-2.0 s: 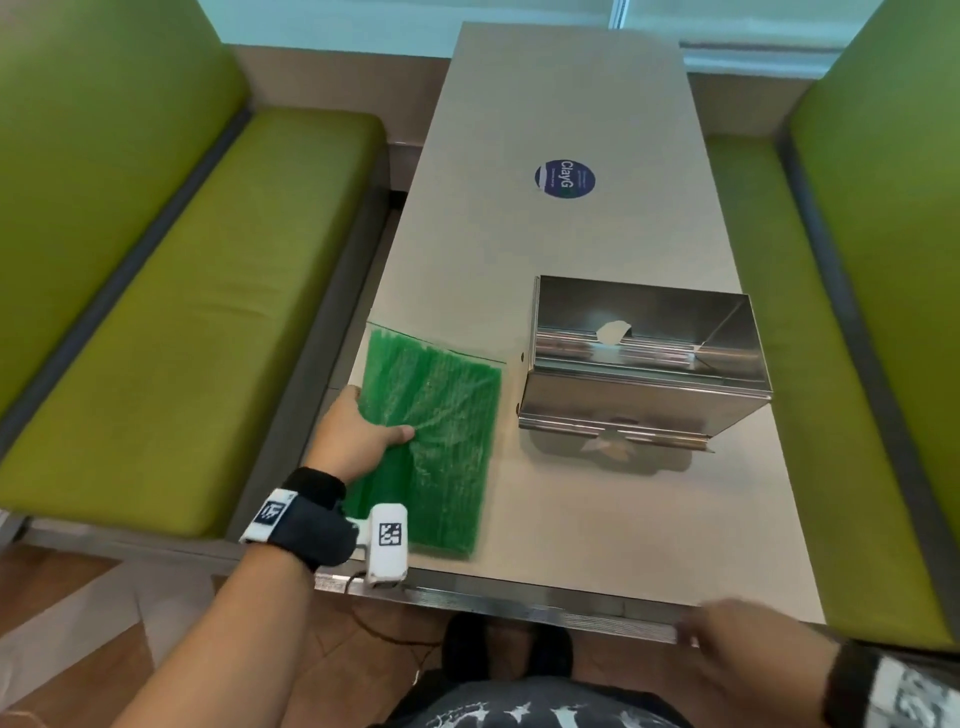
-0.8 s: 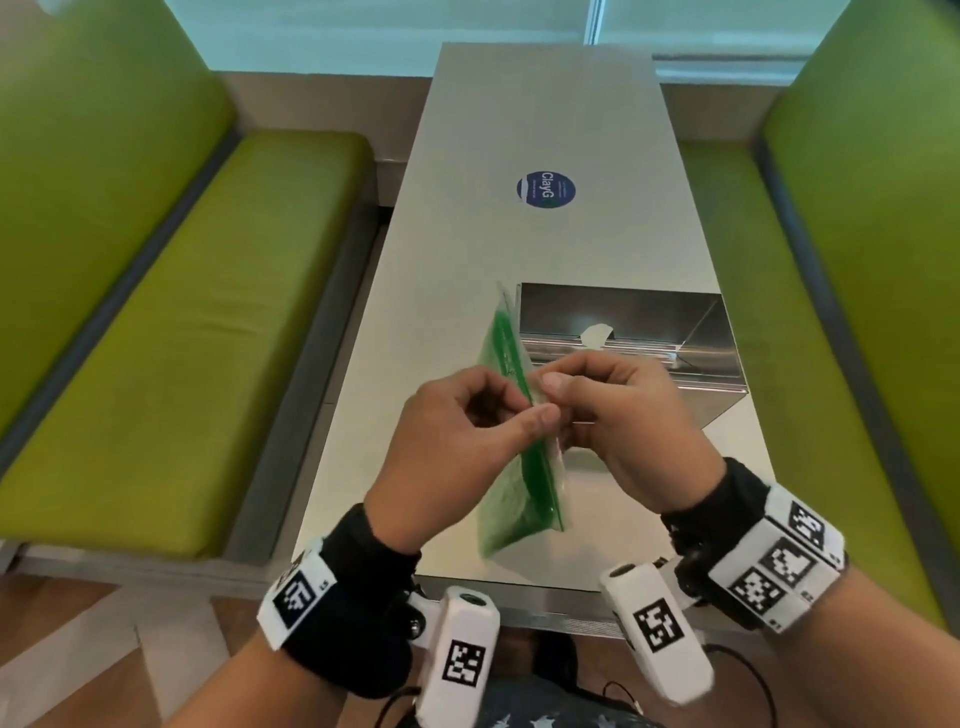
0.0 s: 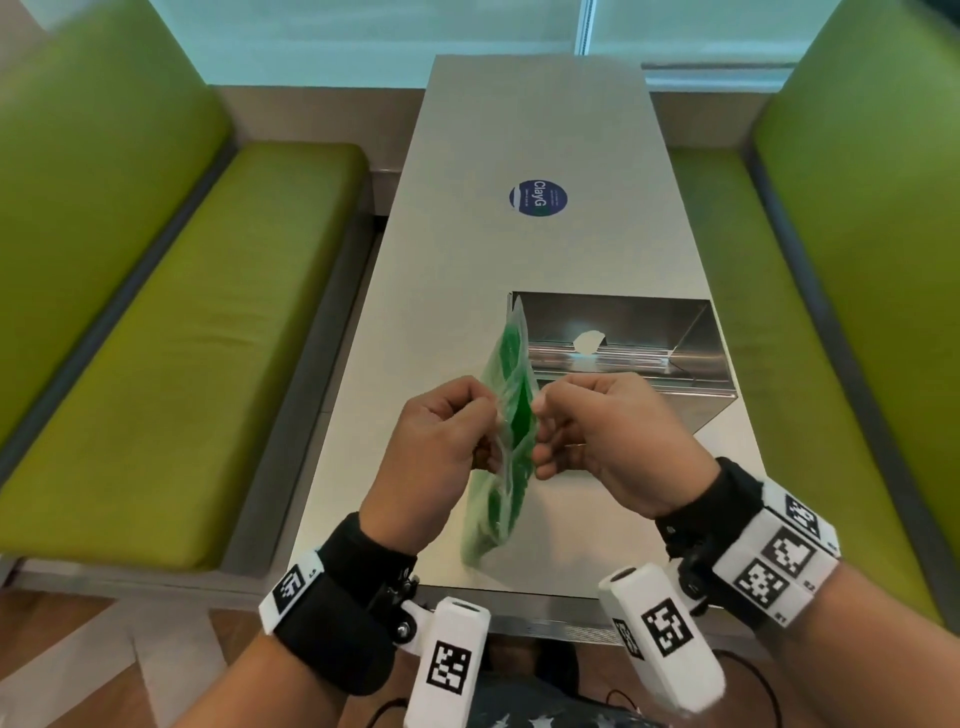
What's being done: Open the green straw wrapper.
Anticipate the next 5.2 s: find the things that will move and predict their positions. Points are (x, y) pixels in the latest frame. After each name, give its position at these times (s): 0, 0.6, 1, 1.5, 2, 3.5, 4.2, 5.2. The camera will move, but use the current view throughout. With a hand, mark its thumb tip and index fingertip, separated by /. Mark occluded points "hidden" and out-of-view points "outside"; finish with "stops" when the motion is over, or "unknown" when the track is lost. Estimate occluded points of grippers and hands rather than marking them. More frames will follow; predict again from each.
clear plastic zip bag: (504, 435) (493, 436) (466, 458) (464, 433) (478, 442) (557, 432) (547, 419) (553, 400)
bunch of green straws: (506, 443) (493, 431) (466, 465) (470, 440) (478, 442) (555, 416) (557, 380) (594, 371)
left hand: (492, 415)/(491, 435) (518, 543)/(459, 385) (479, 497)/(467, 410) (477, 457)/(467, 404) (491, 477)/(476, 400) (479, 384)/(481, 343) (562, 517)/(525, 378) (561, 504)/(526, 394)
right hand: (537, 408)/(532, 418) (554, 398)/(572, 391) (544, 398)/(537, 362) (557, 392)/(550, 377) (571, 415)/(549, 399) (523, 477)/(540, 406) (548, 383)/(554, 339) (525, 403)/(526, 367)

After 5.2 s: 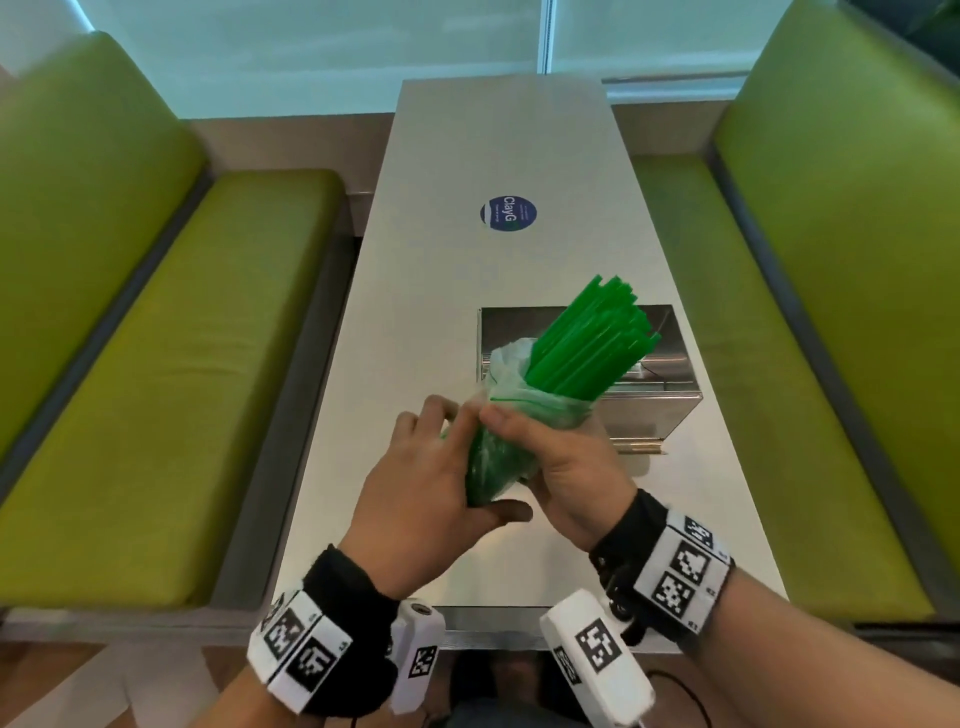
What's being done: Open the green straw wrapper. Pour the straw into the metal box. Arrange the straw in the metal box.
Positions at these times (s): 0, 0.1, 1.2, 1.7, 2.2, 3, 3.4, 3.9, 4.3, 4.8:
clear plastic zip bag: (518, 413) (505, 412) hidden hidden hidden hidden (494, 278) stops
bunch of green straws: (555, 383) (545, 375) hidden hidden (545, 358) (545, 358) (545, 358) (540, 360) (560, 367) (555, 365)
left hand: (532, 515)/(493, 408) (504, 498)/(468, 394) unknown

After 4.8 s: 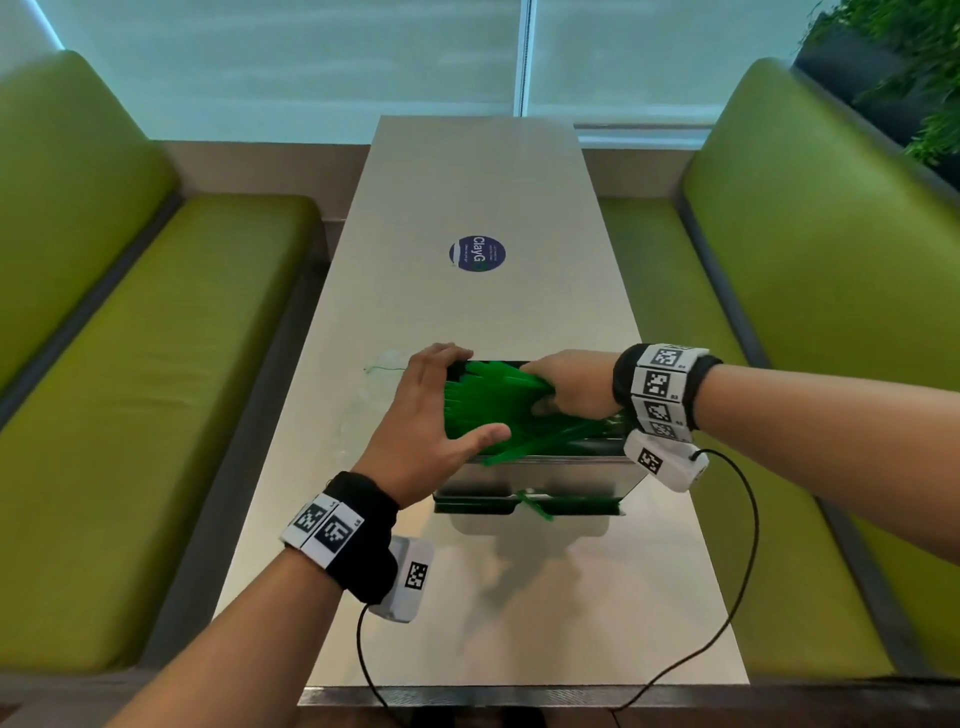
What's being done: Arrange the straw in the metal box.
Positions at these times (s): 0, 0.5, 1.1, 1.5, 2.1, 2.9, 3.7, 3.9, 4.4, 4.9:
bunch of green straws: (518, 411) (528, 406) (541, 396) (550, 398) (533, 408) (509, 410) (522, 423) (517, 423) (507, 414) (529, 399)
left hand: (501, 427)/(470, 356) (460, 395)/(477, 345) (508, 392)/(487, 385) (482, 391)/(465, 398) (492, 408)/(504, 399) (446, 375)/(459, 343) (469, 399)/(472, 405) (459, 392)/(467, 391) (464, 399)/(462, 372) (477, 416)/(464, 379)
right hand: (534, 409)/(523, 396) (542, 381)/(542, 381) (516, 326)/(513, 325) (551, 334)/(547, 330) (514, 290)/(509, 280) (524, 407)/(519, 402) (523, 375)/(545, 375) (568, 439)/(523, 397) (538, 438)/(528, 397) (525, 370)/(506, 355)

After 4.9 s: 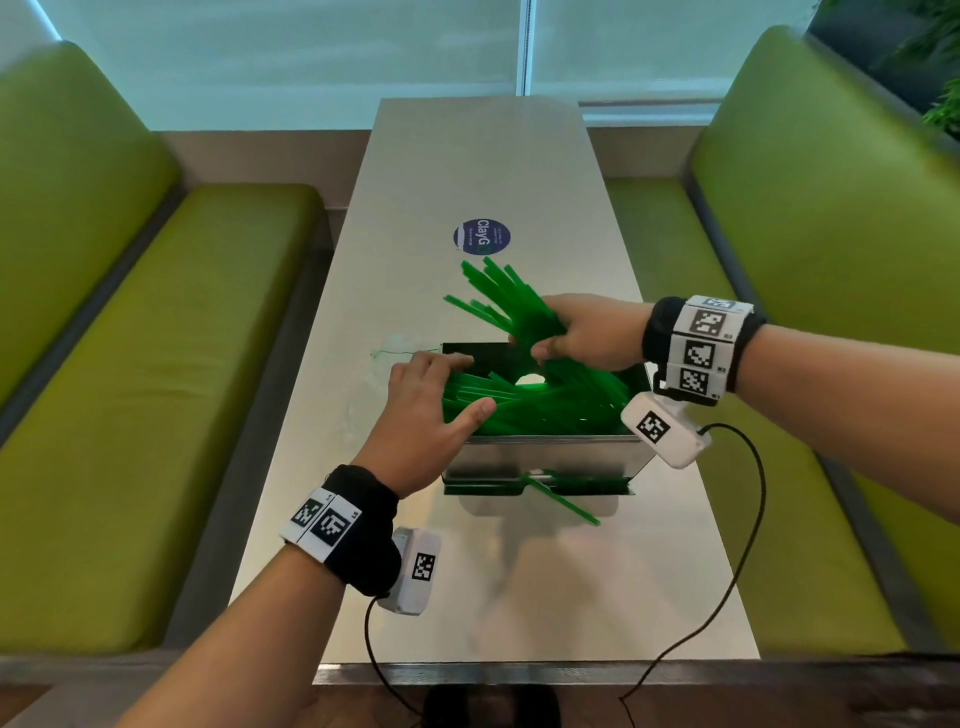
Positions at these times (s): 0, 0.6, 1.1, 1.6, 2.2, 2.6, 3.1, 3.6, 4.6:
bunch of green straws: (537, 383) (534, 389) (525, 392) (534, 398) (530, 398) (513, 402) (524, 392) (539, 392) (515, 412)
left hand: (485, 397)/(471, 361) (480, 402)/(489, 392) (480, 402)/(489, 390) (480, 402)/(493, 394) (479, 405)/(491, 394) (477, 404)/(464, 352) (485, 401)/(458, 339) (501, 415)/(492, 402) (482, 428)/(467, 352)
right hand: (532, 350)/(513, 336) (507, 360)/(490, 330) (483, 251)/(474, 230) (521, 350)/(500, 330) (515, 380)/(558, 353) (548, 425)/(515, 395) (536, 394)/(533, 390) (505, 323)/(495, 312) (535, 425)/(506, 407)

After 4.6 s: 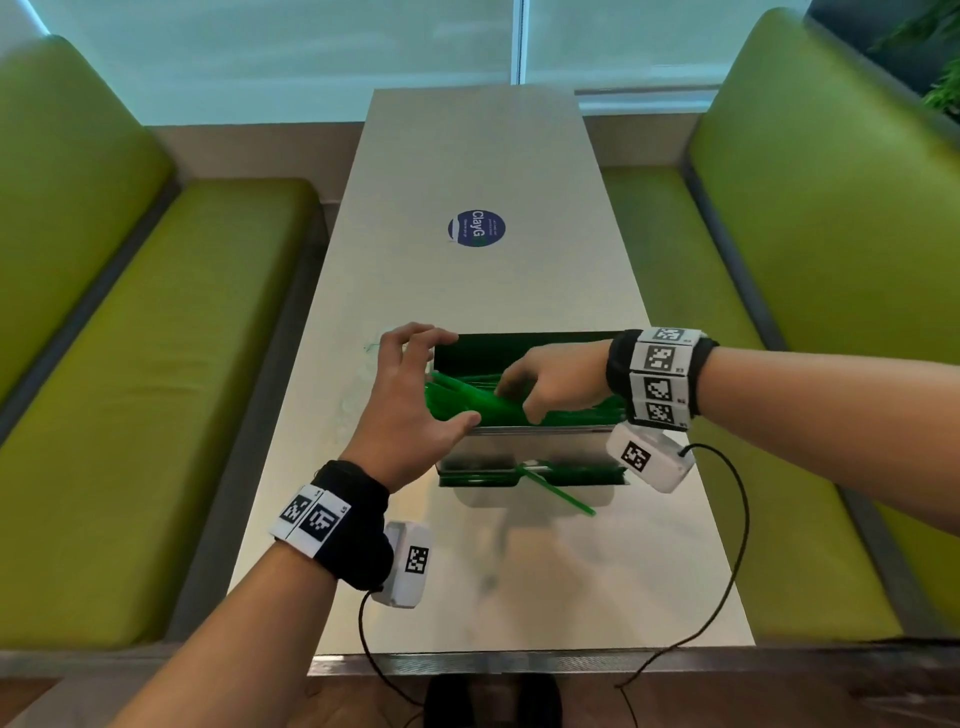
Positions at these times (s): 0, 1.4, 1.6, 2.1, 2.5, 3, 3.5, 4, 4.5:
bunch of green straws: (507, 402) (519, 389) (513, 390) (510, 403) (487, 407) (513, 391) (530, 380) (524, 385) (522, 391)
left hand: (474, 419)/(458, 343) (479, 413)/(487, 404) (468, 409)/(456, 386) (441, 400)/(462, 359) (446, 412)/(453, 382) (481, 419)/(449, 330) (459, 407)/(473, 409) (474, 408)/(471, 377) (469, 394)/(475, 398)
right hand: (528, 415)/(499, 398) (515, 395)/(535, 369) (514, 394)/(539, 356) (517, 398)/(514, 376) (490, 424)/(469, 409) (483, 354)/(474, 346) (523, 200)/(511, 192) (488, 335)/(475, 320) (521, 373)/(506, 342)

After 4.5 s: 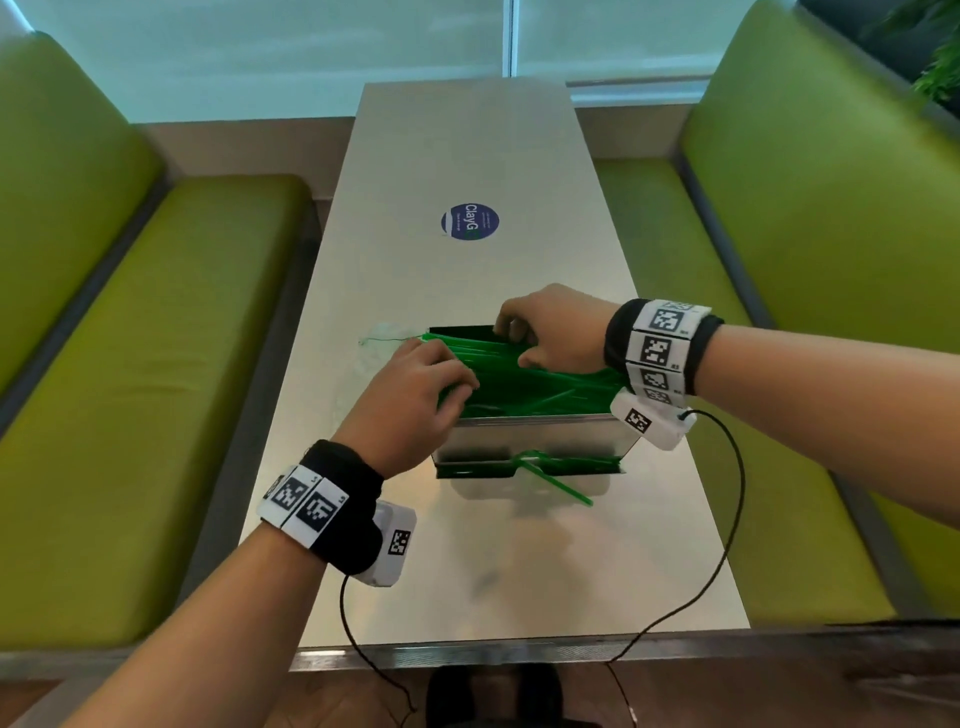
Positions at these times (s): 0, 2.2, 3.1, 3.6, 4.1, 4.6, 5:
bunch of green straws: (518, 381) (545, 376) (536, 374) (529, 371) (509, 389) (529, 387) (518, 395)
left hand: (464, 385)/(471, 389) (481, 407)/(465, 411) (504, 354)/(506, 340) (473, 390)/(494, 309) (463, 398)/(472, 333) (494, 405)/(474, 336) (458, 400)/(481, 378)
right hand: (516, 364)/(501, 333) (590, 396)/(604, 407) (565, 368)/(578, 359) (561, 367)/(570, 358) (558, 404)/(552, 395) (561, 373)/(574, 351) (577, 405)/(553, 397)

